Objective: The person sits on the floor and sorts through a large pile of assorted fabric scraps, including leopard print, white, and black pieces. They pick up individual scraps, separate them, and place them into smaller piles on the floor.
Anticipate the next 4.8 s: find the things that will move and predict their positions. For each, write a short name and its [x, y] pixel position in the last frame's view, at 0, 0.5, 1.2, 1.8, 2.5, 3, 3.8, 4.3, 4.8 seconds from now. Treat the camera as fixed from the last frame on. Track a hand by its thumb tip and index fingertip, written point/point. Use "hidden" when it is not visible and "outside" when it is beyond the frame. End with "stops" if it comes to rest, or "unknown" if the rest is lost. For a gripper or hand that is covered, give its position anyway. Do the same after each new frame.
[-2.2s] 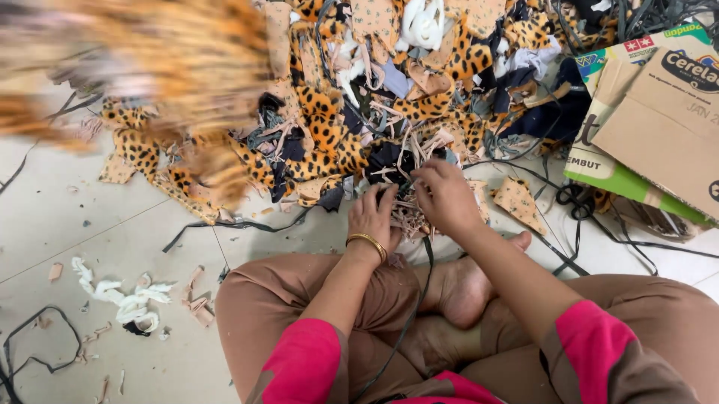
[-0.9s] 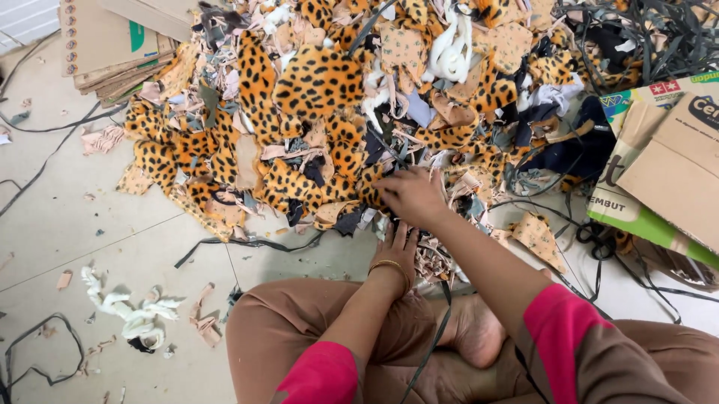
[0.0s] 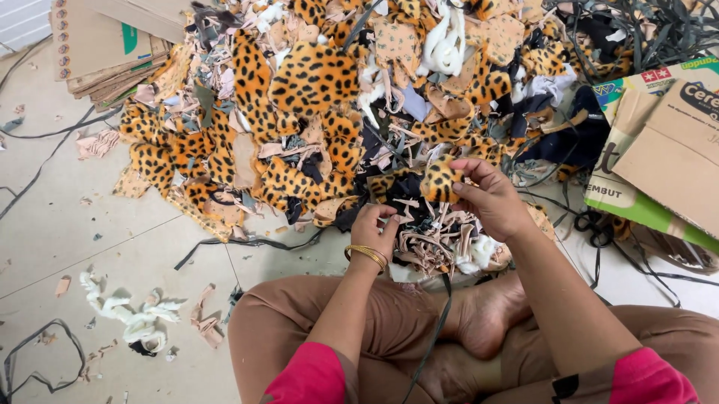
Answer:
small leopard print scrap: [440, 181] [393, 195] [371, 187] stops
small gray fabric scrap: hidden hidden [396, 140] [396, 135] [442, 191] [437, 203] hidden hidden hidden
left hand: [397, 218]/[395, 213] [405, 206]/[392, 184] [380, 195]/[374, 186] [378, 195]/[370, 186] [376, 198]/[371, 192] stops
right hand: [453, 185]/[450, 163] [404, 198]/[401, 184] [406, 126]/[402, 120] [401, 118]/[400, 112] [444, 184]/[446, 174] [446, 202]/[438, 197] [443, 191]/[442, 187] [434, 177]/[438, 158] [461, 171]/[455, 168]

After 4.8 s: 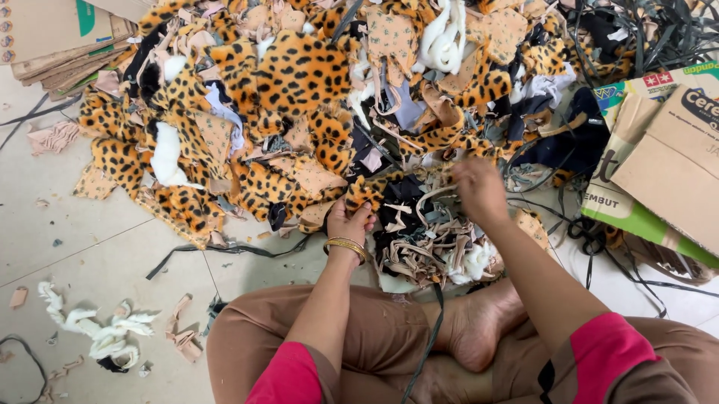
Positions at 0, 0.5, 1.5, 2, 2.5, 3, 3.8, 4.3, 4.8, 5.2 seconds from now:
bunch of gray fabric snippets: [526, 176] [510, 173] [604, 140] [599, 150] [456, 187] [454, 186] hidden hidden hidden hidden
right hand: [460, 175]/[454, 172] [522, 183]/[516, 159] [602, 142]/[608, 132] [583, 160]/[590, 142] [462, 184]/[458, 164] [530, 185]/[528, 173] [491, 175]/[475, 160] [465, 188]/[461, 181] [487, 170]/[485, 162] [458, 184]/[457, 174]

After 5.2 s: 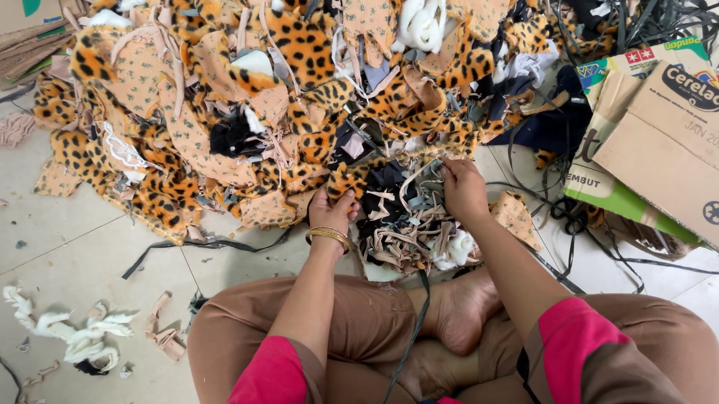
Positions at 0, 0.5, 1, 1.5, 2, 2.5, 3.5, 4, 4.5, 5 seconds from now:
rounded leopard print scrap: hidden hidden hidden hidden hidden hidden [361, 151] [361, 145] [434, 128] [433, 193]
bunch of gray-green fabric strips: hidden [485, 102] [461, 97] [480, 117] [483, 113] [504, 126] [408, 180] [415, 188] stops
right hand: [443, 170]/[441, 160] [454, 151]/[454, 142] [442, 123]/[444, 108] [493, 127]/[493, 110] [494, 118]/[484, 106] [502, 127]/[494, 119] [400, 167]/[397, 163] [376, 142]/[374, 140] [453, 122]/[450, 124] [460, 188]/[450, 185]

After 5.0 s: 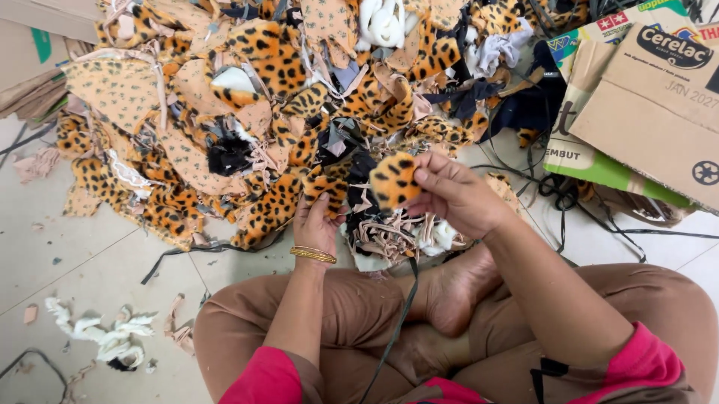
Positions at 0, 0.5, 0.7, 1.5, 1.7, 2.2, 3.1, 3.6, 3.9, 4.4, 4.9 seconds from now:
small leopard print scrap: [327, 191] [349, 227] [369, 236] [339, 249] [318, 251] [381, 256] hidden hidden hidden hidden hidden
rounded leopard print scrap: [394, 181] [392, 224] [407, 231] [388, 243] [374, 264] [410, 248] [380, 275] [392, 255] [386, 262] [395, 259] [398, 264]
left hand: [327, 196]/[322, 192] [348, 224]/[342, 220] [368, 229]/[361, 223] [329, 235]/[323, 222] [305, 236]/[305, 226] [374, 243]/[376, 237] [360, 246]/[366, 209] [373, 239]/[365, 227] [369, 237]/[361, 214] [381, 242]/[378, 233] [383, 257]/[385, 235]
right hand: [418, 173]/[410, 171] [407, 222]/[400, 212] [428, 236]/[426, 221] [402, 241]/[389, 232] [380, 264]/[363, 258] [427, 245]/[419, 244] [389, 259]/[380, 253] [411, 229]/[410, 228] [392, 238]/[391, 224] [400, 235]/[390, 213] [401, 248]/[398, 233]

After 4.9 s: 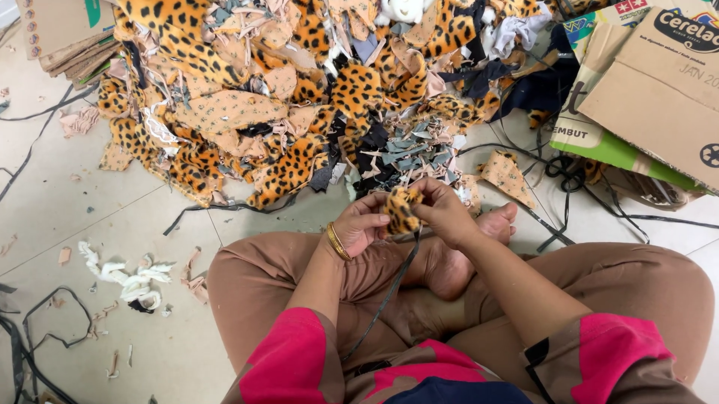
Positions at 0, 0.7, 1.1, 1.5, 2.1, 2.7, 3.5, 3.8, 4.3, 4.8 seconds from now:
rounded leopard print scrap: [402, 210] [393, 213] [396, 194] [395, 202] [371, 201] [371, 201] [371, 201] hidden hidden hidden
triangular leopard print scrap with tan backing: [506, 176] [506, 176] [506, 176] [506, 176] [498, 171] [396, 191] [452, 192] [412, 179] [401, 181] [408, 179]
left hand: [390, 217]/[393, 198] [388, 217]/[387, 198] [372, 202]/[363, 193] [375, 207]/[371, 189] [398, 217]/[404, 198] [403, 202]/[403, 194] [418, 222]/[415, 210] [367, 181]/[361, 175] [355, 185]/[349, 183] [418, 220]/[407, 175]
right hand: [407, 211]/[406, 196] [403, 210]/[405, 184] [430, 191]/[424, 183] [428, 192]/[423, 183] [502, 176]/[515, 175] [412, 199]/[409, 197] [483, 173]/[501, 141] [459, 164]/[464, 150] [447, 167]/[451, 145] [468, 206]/[473, 184]

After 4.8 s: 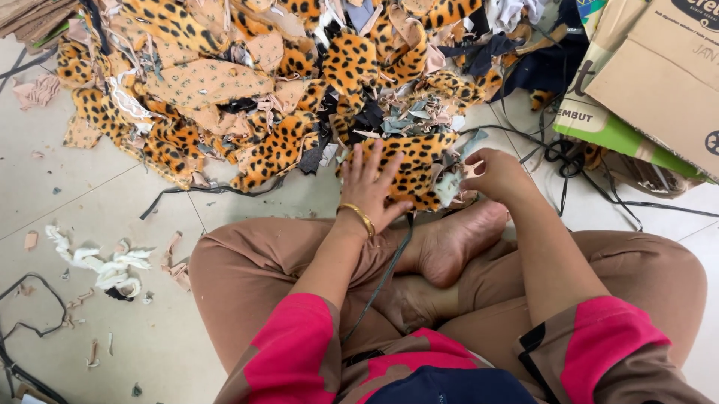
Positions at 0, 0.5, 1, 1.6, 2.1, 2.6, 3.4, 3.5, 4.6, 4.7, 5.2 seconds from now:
left hand: [412, 202]/[401, 153] [408, 203]/[404, 156] [407, 202]/[404, 156] [407, 204]/[404, 156] [407, 202]/[405, 155] [405, 200]/[402, 155] [405, 198]/[401, 152] [406, 199]/[401, 154] [435, 218]/[449, 182] [435, 219]/[444, 189] [439, 211]/[441, 185]
right hand: [463, 186]/[468, 164] [441, 193]/[453, 167] [440, 185]/[450, 160] [455, 170]/[446, 165] [440, 172]/[456, 157] [457, 173]/[464, 157] [453, 178]/[462, 165] [451, 181]/[460, 165] [457, 169]/[464, 156] [458, 168]/[466, 156] [448, 178]/[441, 155]

